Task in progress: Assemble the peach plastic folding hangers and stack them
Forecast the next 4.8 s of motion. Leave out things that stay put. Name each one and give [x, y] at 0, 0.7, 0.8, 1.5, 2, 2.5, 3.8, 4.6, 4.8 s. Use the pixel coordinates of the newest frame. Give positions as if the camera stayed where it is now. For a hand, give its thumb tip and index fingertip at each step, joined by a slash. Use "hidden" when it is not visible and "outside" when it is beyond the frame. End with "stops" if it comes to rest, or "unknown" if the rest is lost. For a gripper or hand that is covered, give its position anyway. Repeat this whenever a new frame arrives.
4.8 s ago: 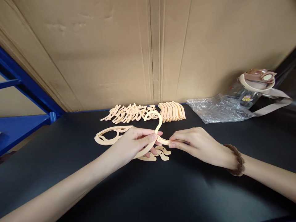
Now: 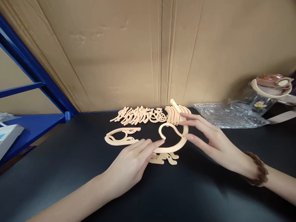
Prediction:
peach plastic folding hanger: [178, 137] [186, 141] [186, 143] [177, 138] [180, 140] [181, 139] [178, 147] [178, 149] [179, 153]
small peach hanger clip: [167, 155] [167, 155] [159, 154] [153, 147] [156, 152] [157, 156] [161, 161] [142, 160] [137, 160]
left hand: [152, 153]/[163, 143] [158, 164]/[163, 146] [157, 163]/[163, 155] [155, 150]/[147, 159] [159, 157]/[151, 164] [166, 159]/[152, 164] [166, 169]/[154, 164] [168, 174]/[154, 169] [166, 171]/[155, 170]
right hand: [188, 136]/[179, 125] [187, 134]/[183, 131] [187, 134]/[183, 133] [181, 150]/[179, 153] [180, 153]/[176, 155] [178, 159]/[169, 158] [175, 166]/[172, 168] [176, 168]/[174, 169] [181, 165]/[171, 164]

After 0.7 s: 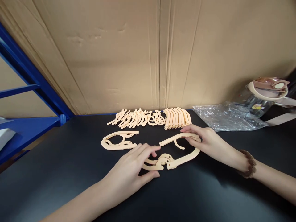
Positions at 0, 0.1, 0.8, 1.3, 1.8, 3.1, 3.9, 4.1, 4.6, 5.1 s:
peach plastic folding hanger: [185, 146] [186, 147] [176, 143] [179, 144] [181, 143] [177, 153] [177, 154] [179, 158] [192, 177] [192, 177]
small peach hanger clip: [163, 157] [158, 159] [151, 153] [154, 158] [155, 163] [160, 168] [139, 167] [134, 167] [120, 167] [164, 151]
left hand: [156, 171]/[161, 151] [155, 169]/[162, 160] [153, 156]/[145, 166] [157, 163]/[149, 171] [165, 166]/[151, 171] [165, 176]/[152, 170] [167, 181]/[153, 176] [165, 179]/[153, 178] [153, 187]/[156, 184] [144, 174]/[168, 176]
right hand: [186, 138]/[182, 135] [186, 138]/[182, 137] [180, 155]/[178, 158] [180, 159]/[175, 161] [178, 165]/[168, 165] [174, 173]/[172, 176] [175, 175]/[173, 176] [181, 172]/[171, 171] [186, 155]/[177, 151] [180, 170]/[188, 166]

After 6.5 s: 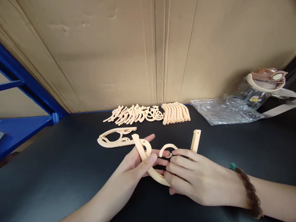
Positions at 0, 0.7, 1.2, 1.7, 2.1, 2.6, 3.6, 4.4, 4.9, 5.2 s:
peach plastic folding hanger: [162, 165] [148, 164] [140, 160] [132, 154] [126, 151] [126, 148] [130, 149] [130, 150] [130, 152] [131, 153]
small peach hanger clip: [146, 147] [135, 135] [127, 128] [118, 124] hidden hidden hidden hidden hidden hidden
small peach hanger clip: [168, 155] [168, 155] [168, 155] [162, 161] [171, 157] [182, 142] [182, 144] [183, 147] [183, 153] [185, 156]
left hand: [158, 149]/[151, 134] [146, 138]/[151, 140] [149, 142]/[152, 139] [138, 132]/[142, 133] [130, 128]/[135, 130] [129, 128]/[133, 129] [130, 129]/[133, 131] [130, 129]/[134, 130] [131, 132]/[136, 130] [133, 133]/[138, 131]
right hand: [169, 188]/[169, 180] [176, 169]/[174, 167] [180, 145]/[171, 147] [178, 164]/[177, 168] [179, 167]/[177, 172] [181, 144]/[180, 146] [180, 150]/[175, 151] [183, 151]/[180, 156] [184, 158]/[178, 158] [182, 163]/[179, 161]

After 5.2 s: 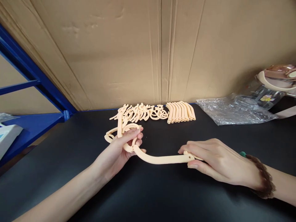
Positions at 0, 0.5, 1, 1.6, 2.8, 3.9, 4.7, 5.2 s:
peach plastic folding hanger: [137, 150] [138, 148] [138, 149] [138, 151] [138, 151] [147, 155] [158, 170] [157, 167]
small peach hanger clip: hidden hidden hidden hidden hidden [137, 127] [159, 146] [158, 143]
small peach hanger clip: [191, 155] [193, 147] [191, 150] [193, 158] [197, 155] [177, 149] [170, 155] [169, 152]
left hand: [139, 131]/[143, 129] [139, 130]/[142, 128] [139, 131]/[142, 129] [140, 132]/[143, 130] [141, 132]/[144, 130] [150, 136]/[155, 137] [155, 139]/[180, 163] [152, 138]/[179, 161]
right hand: [188, 162]/[184, 159] [185, 151]/[192, 158] [188, 156]/[193, 159] [188, 162]/[191, 161] [186, 158]/[184, 154] [191, 154]/[175, 152] [186, 157]/[174, 154] [188, 157]/[173, 151]

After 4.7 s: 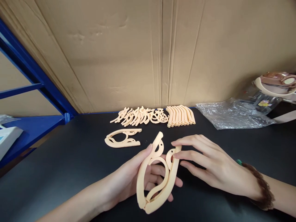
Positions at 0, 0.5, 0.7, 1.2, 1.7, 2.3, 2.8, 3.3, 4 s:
peach plastic folding hanger: [158, 174] [157, 171] [157, 171] [155, 168] [127, 135] [125, 137] stops
small peach hanger clip: [159, 149] [158, 147] [157, 146] [157, 145] [143, 138] [132, 133] stops
small peach hanger clip: [170, 158] [169, 155] [169, 155] [168, 154] [146, 146] [130, 140] stops
left hand: [155, 143]/[180, 168] [152, 142]/[179, 165] [151, 141]/[178, 166] [150, 142]/[177, 165] [132, 145]/[134, 121] [127, 146]/[131, 126] [124, 140]/[128, 132] [122, 145]/[129, 133] [126, 147]/[131, 126]
right hand: [186, 162]/[174, 158] [188, 161]/[173, 155] [188, 160]/[173, 154] [189, 160]/[174, 154] [190, 149]/[179, 143] [186, 153]/[177, 151] [185, 155]/[176, 154] stops

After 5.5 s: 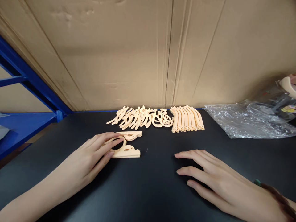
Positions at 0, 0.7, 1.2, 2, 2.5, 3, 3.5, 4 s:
peach plastic folding hanger: [121, 144] [119, 145] [134, 155] [167, 186] [166, 185] [169, 180] [177, 186] [179, 181]
small peach hanger clip: [130, 138] [130, 139] [147, 143] [176, 166] [173, 162] [149, 146] [153, 153] [159, 147]
small peach hanger clip: [129, 149] [128, 149] [149, 157] [187, 185] [185, 186] [192, 166] [201, 168] [201, 163]
left hand: [113, 156]/[125, 140] [112, 156]/[116, 132] [132, 171]/[131, 150] [174, 172]/[179, 175] [163, 165]/[169, 172] [158, 160]/[157, 163] [175, 203]/[165, 165] [179, 212]/[168, 171]
right hand: [193, 181]/[180, 177] [193, 181]/[179, 177] [186, 184]/[173, 161] [183, 201]/[184, 196] [183, 199]/[181, 194] [192, 167]/[184, 158] [189, 180]/[197, 194] [190, 176]/[192, 185]

